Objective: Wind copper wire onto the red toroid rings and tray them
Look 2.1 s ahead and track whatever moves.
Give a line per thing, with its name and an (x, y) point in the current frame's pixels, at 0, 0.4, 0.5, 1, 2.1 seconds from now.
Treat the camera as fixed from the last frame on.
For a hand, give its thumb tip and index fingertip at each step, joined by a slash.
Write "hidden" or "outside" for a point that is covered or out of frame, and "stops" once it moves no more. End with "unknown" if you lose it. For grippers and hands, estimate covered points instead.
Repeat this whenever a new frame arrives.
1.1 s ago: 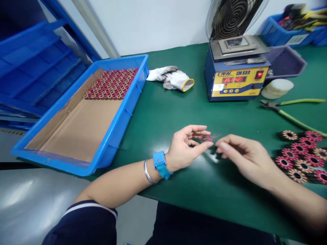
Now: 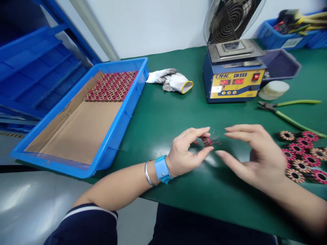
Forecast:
red toroid ring with wire leads: (207, 142) (210, 144) (219, 147) hidden hidden
left hand: (214, 149)/(212, 130) (215, 152)/(212, 130) (226, 154)/(223, 134) (262, 149)/(258, 125) (259, 175)/(255, 131)
right hand: (222, 146)/(228, 142) (238, 152)/(239, 156) (229, 171)/(225, 173) (256, 195)/(249, 179) (310, 164)/(319, 151)

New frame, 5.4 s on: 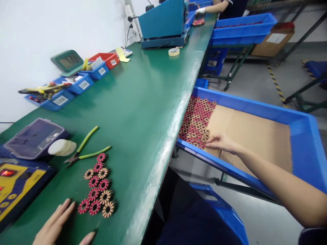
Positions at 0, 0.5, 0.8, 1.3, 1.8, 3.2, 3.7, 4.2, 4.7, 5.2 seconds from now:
bunch of wound toroid rings: (100, 202) (100, 202) (100, 202) (100, 202) (102, 198) hidden (216, 127) (217, 126) (216, 128) (219, 124)
right hand: (203, 145)/(205, 145) (205, 135)/(207, 136) (207, 132)/(208, 132) (174, 181)/(166, 161) (101, 230)/(83, 179) (198, 118)/(201, 122) (214, 118)/(216, 120) (211, 127)/(215, 128) (212, 129)/(215, 131) (214, 125)/(215, 125)

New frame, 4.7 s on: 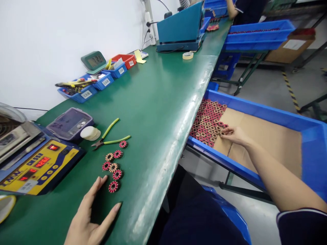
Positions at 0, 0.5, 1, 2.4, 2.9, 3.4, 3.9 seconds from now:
bunch of wound toroid rings: (225, 129) (228, 126) (223, 122) hidden hidden hidden hidden
bunch of wound toroid rings: (118, 155) (118, 155) (118, 155) (118, 155) (117, 170) (120, 180) (123, 181)
group of three wound toroid rings: (113, 177) (113, 177) (113, 177) (113, 177) (114, 183) (109, 194) (107, 194)
left hand: (116, 203)/(100, 176) (116, 203)/(104, 178) (116, 203)/(107, 178) (117, 207)/(92, 178) (118, 205)/(92, 168) (115, 208)/(93, 171) (114, 210)/(89, 172)
right hand: (221, 130)/(223, 132) (223, 126)/(224, 126) (224, 123)/(225, 124) (166, 166)/(158, 150) (124, 194)/(93, 160) (120, 196)/(92, 181) (113, 195)/(107, 192)

